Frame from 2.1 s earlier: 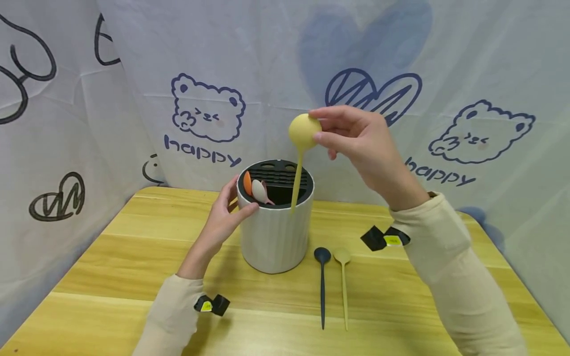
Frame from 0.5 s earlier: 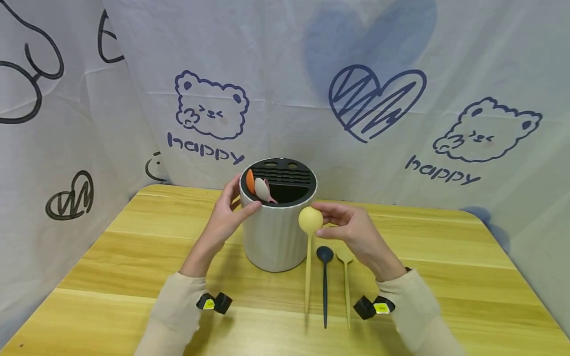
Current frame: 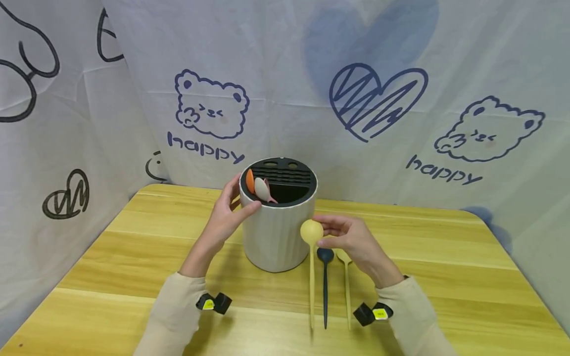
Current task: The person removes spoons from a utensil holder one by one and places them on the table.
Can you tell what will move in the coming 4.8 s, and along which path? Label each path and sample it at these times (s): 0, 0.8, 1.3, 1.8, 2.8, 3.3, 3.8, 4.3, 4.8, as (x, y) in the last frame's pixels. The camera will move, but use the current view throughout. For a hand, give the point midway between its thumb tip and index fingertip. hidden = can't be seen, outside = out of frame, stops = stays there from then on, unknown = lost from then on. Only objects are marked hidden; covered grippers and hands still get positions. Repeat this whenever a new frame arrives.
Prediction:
yellow plastic spoon: (312, 261) (319, 263) (328, 265) (344, 270) (364, 271) (365, 273) (367, 277) stops
right hand: (312, 227) (318, 230) (325, 233) (340, 238) (357, 239) (359, 241) (359, 246) stops

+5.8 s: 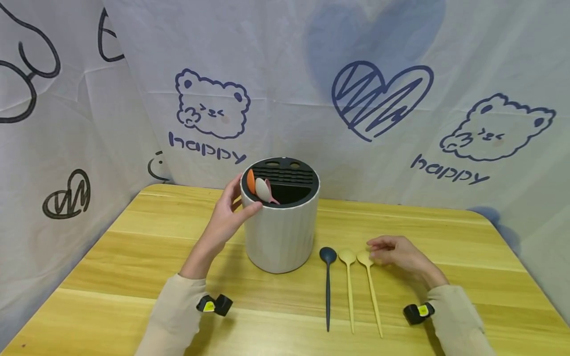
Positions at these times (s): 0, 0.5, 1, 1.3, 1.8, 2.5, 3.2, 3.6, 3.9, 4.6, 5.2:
right hand: (363, 245) (361, 234) (347, 232) (338, 230) (319, 214) (289, 195) (270, 190) stops

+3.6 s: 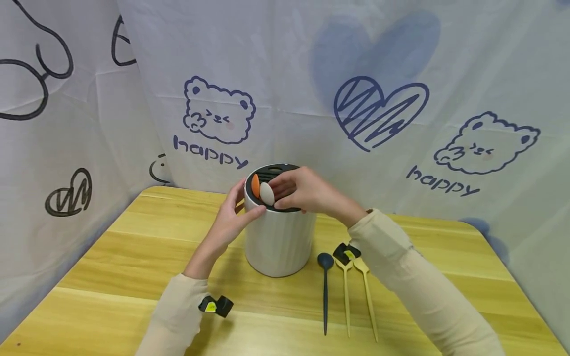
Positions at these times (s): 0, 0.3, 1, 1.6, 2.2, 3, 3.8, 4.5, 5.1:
pink plastic spoon: (274, 196) (275, 195) (276, 194) (277, 193) (281, 186) (289, 179) (302, 156) (321, 155) (316, 196)
right hand: (270, 196) (270, 195) (271, 194) (274, 195) (284, 183) (290, 168) (312, 134) (328, 134) (321, 170)

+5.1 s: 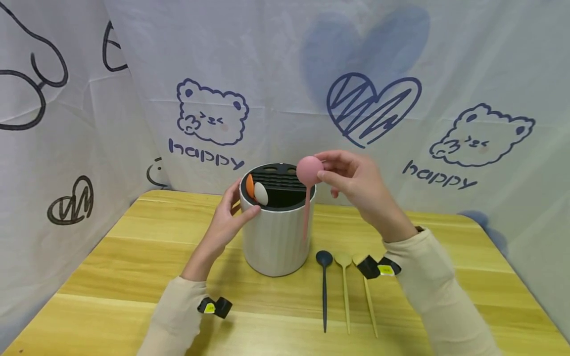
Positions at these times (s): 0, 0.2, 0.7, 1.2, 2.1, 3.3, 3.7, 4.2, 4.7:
pink plastic spoon: (308, 195) (308, 205) (309, 230) (314, 247) (331, 265) (361, 270) (369, 273) (380, 278) (386, 280)
right hand: (313, 169) (312, 179) (309, 197) (315, 217) (329, 232) (353, 234) (360, 238) (370, 244) (376, 248)

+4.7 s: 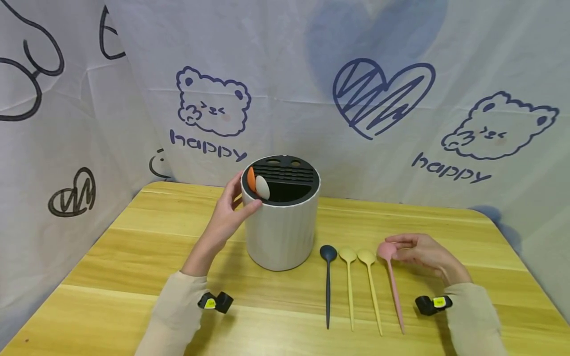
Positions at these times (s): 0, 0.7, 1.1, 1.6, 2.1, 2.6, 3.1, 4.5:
pink plastic spoon: (392, 277) (391, 279) (389, 280) (389, 284) (388, 300) stops
right hand: (382, 245) (380, 247) (378, 249) (377, 250) (379, 246) (382, 241) (380, 231) (332, 213)

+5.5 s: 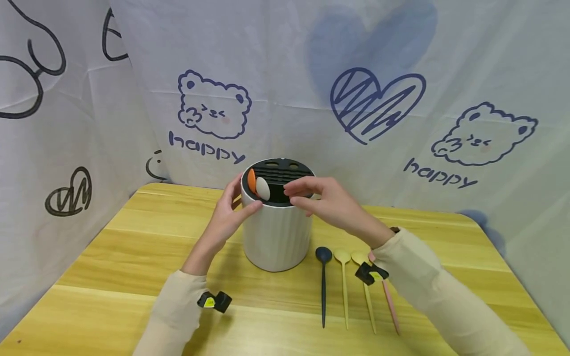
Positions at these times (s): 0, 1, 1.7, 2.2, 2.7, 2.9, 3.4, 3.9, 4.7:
white plastic spoon: (263, 189) (262, 184) (261, 183) (263, 183) (265, 180) (268, 177) (274, 169) (279, 160) (285, 147)
right hand: (285, 194) (264, 184) (263, 184) (267, 182) (270, 177) (273, 172) (279, 159) (286, 147) (295, 127)

